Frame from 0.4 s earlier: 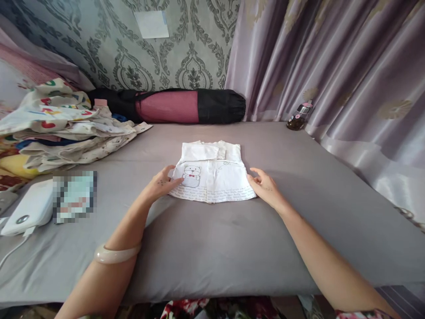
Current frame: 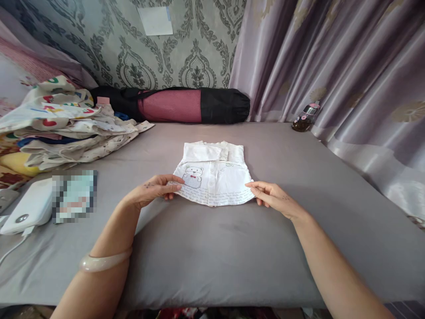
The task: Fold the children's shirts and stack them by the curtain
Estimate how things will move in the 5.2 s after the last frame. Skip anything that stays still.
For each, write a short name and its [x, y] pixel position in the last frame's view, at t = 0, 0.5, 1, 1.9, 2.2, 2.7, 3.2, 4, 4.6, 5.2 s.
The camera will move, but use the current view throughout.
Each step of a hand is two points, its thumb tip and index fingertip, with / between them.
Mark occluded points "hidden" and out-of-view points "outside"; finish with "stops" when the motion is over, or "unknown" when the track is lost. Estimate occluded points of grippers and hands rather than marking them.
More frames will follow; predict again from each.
white children's shirt: [213, 174] [213, 175] [213, 175] [214, 182] [214, 176] [214, 164] stops
left hand: [183, 187]/[185, 185] [177, 191]/[186, 174] [184, 192]/[190, 187] [185, 200]/[191, 201] [188, 183]/[192, 185] [189, 155]/[194, 151] [191, 149]/[195, 147] [184, 150]/[182, 147] [210, 156]/[211, 151] [212, 159]/[211, 152]
right hand: [250, 189]/[244, 187] [253, 192]/[245, 187] [252, 196]/[232, 188] [256, 204]/[236, 202] [254, 192]/[234, 186] [245, 165]/[232, 156] [239, 156]/[230, 150] [245, 151]/[245, 151] [215, 157]/[212, 151] [215, 160]/[211, 152]

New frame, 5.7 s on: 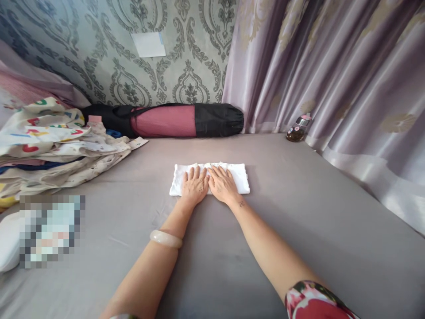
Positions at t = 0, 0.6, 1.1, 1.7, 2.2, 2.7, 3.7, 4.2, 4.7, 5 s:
left hand: [207, 178]/[205, 170] [204, 176]/[201, 170] [193, 175]/[185, 168] [189, 172]/[181, 166] [196, 175]/[192, 168] [202, 174]/[198, 166] [211, 179]/[211, 171] [190, 180]/[189, 171] [175, 182]/[177, 177] [174, 182]/[177, 178]
right hand: [211, 178]/[208, 169] [213, 177]/[213, 168] [227, 173]/[230, 166] [231, 170]/[237, 163] [225, 173]/[228, 166] [220, 172]/[222, 164] [215, 177]/[214, 169] [213, 175]/[210, 169] [202, 176]/[204, 169] [198, 175]/[199, 168]

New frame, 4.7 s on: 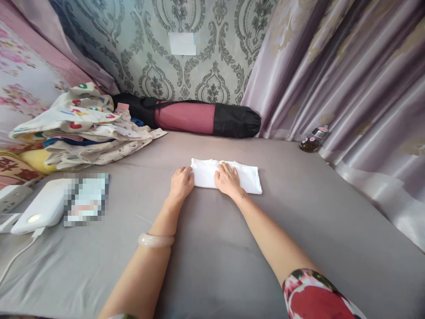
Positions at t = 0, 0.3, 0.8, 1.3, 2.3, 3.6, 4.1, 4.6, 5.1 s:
left hand: [192, 174]/[193, 169] [191, 173]/[193, 170] [189, 173]/[192, 171] [188, 172]/[191, 172] [182, 171]/[184, 166] [203, 177]/[206, 172] stops
right hand: [217, 172]/[219, 165] [214, 170]/[215, 164] [207, 171]/[210, 162] [198, 169]/[202, 161] [188, 170]/[191, 162] [214, 171]/[213, 162] [220, 174]/[220, 166] [232, 170]/[233, 165] [232, 171]/[233, 166]

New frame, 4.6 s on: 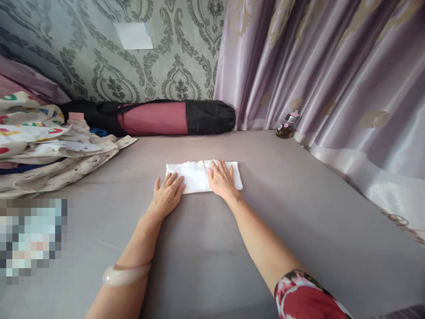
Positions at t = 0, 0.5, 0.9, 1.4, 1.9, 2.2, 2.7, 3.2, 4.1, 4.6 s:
white children's shirt: [203, 176] [203, 176] [203, 176] [203, 176] [203, 177] [204, 176] [203, 176] [203, 175] [200, 166] [199, 179]
left hand: [182, 186]/[183, 179] [182, 185]/[183, 179] [182, 186]/[182, 178] [184, 179]/[184, 173] [180, 169]/[183, 165] [182, 171]/[184, 165] [181, 171]/[183, 166] [178, 166]/[181, 163] [167, 167]/[176, 163] [165, 188]/[176, 184]
right hand: [210, 170]/[211, 163] [210, 171]/[212, 165] [220, 166]/[224, 160] [220, 168]/[225, 163] [227, 167]/[225, 163] [227, 169]/[225, 165] [225, 169]/[224, 166] [227, 164]/[224, 161] [235, 166]/[227, 166] [234, 183]/[224, 182]

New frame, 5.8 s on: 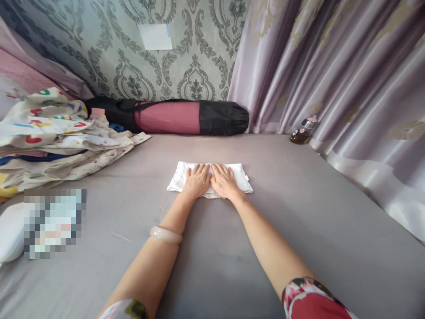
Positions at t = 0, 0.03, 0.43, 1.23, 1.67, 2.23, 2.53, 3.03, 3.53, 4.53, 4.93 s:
left hand: [209, 174]/[210, 166] [209, 174]/[210, 166] [207, 174]/[209, 166] [205, 173]/[202, 166] [200, 170]/[196, 163] [198, 171]/[194, 165] [194, 170]/[189, 165] [190, 176]/[185, 167] [181, 183]/[180, 174] stops

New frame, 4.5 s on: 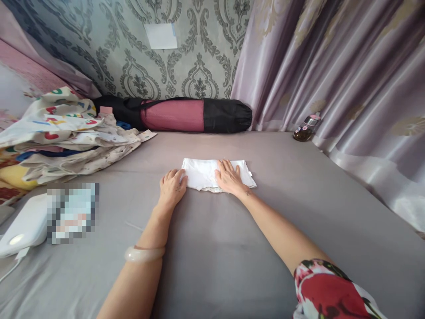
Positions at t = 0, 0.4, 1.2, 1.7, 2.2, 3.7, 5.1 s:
left hand: [185, 177]/[185, 171] [184, 177]/[183, 171] [180, 175]/[181, 171] [175, 177]/[179, 171] [170, 175]/[173, 168] [196, 179]/[197, 171] [199, 182]/[198, 174]
right hand: [217, 170]/[218, 161] [207, 168]/[208, 160] [197, 169]/[199, 161] [194, 170]/[198, 161] [179, 168]/[184, 159] [207, 169]/[209, 160] [220, 170]/[223, 162]

